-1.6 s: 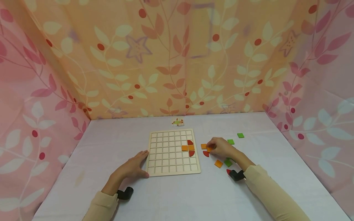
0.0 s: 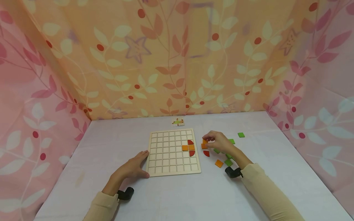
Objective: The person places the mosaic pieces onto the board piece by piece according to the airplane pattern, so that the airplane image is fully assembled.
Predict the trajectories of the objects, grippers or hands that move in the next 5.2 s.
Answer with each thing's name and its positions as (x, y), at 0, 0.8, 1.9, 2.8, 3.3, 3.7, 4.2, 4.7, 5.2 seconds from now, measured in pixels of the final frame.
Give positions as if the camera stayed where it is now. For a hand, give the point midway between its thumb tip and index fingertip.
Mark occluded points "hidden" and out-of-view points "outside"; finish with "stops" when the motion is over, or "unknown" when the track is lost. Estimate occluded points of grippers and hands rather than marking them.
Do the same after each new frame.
orange square tile: (205, 142) (196, 143) (186, 150) (185, 154) stops
right hand: (203, 143) (194, 144) (183, 153) (182, 155) (182, 156) (183, 155) (186, 146) (199, 139) (210, 135)

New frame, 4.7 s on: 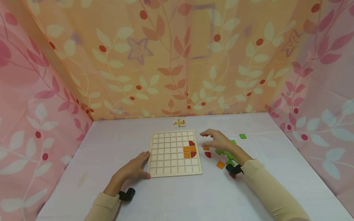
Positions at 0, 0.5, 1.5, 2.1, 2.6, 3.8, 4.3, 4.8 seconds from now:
green square tile: (243, 136) (243, 136) hidden (242, 134) (243, 135) (229, 135) (217, 134) (204, 136)
right hand: (201, 140) (212, 136) (234, 135) (242, 137) (242, 138) (228, 136) (216, 136) (202, 138)

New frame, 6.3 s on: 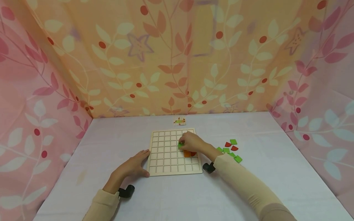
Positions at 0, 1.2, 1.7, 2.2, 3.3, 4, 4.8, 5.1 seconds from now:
right hand: (179, 148) (196, 143) (217, 138) (227, 139) (234, 143) (233, 142) (233, 142) (229, 140)

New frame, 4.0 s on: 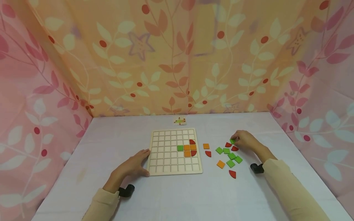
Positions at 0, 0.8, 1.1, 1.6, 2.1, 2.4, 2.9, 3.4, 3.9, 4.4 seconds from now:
green square tile: (233, 141) (233, 141) (229, 139) (221, 137) (211, 137) (206, 137) (197, 139) (189, 144) (182, 149) (180, 153)
right hand: (233, 143) (233, 142) (229, 140) (220, 139) (210, 139) (204, 139) (196, 141) (188, 146) (181, 151) (178, 155)

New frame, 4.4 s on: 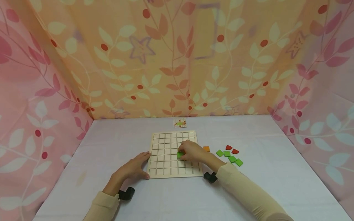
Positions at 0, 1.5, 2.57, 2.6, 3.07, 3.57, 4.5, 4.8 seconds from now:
right hand: (178, 157) (184, 155) (215, 152) (216, 152) (218, 156) (219, 156) (216, 151) (213, 151)

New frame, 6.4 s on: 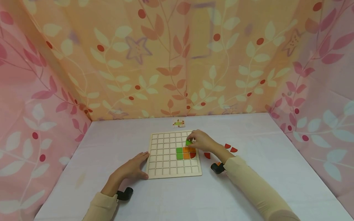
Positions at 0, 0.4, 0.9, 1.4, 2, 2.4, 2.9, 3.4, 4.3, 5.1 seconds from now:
green square tile: (189, 142) (183, 145) (175, 148) (172, 150) stops
right hand: (187, 145) (181, 147) (173, 150) (171, 152) (172, 152) (177, 151) (188, 148) (199, 147) (216, 150) (223, 154)

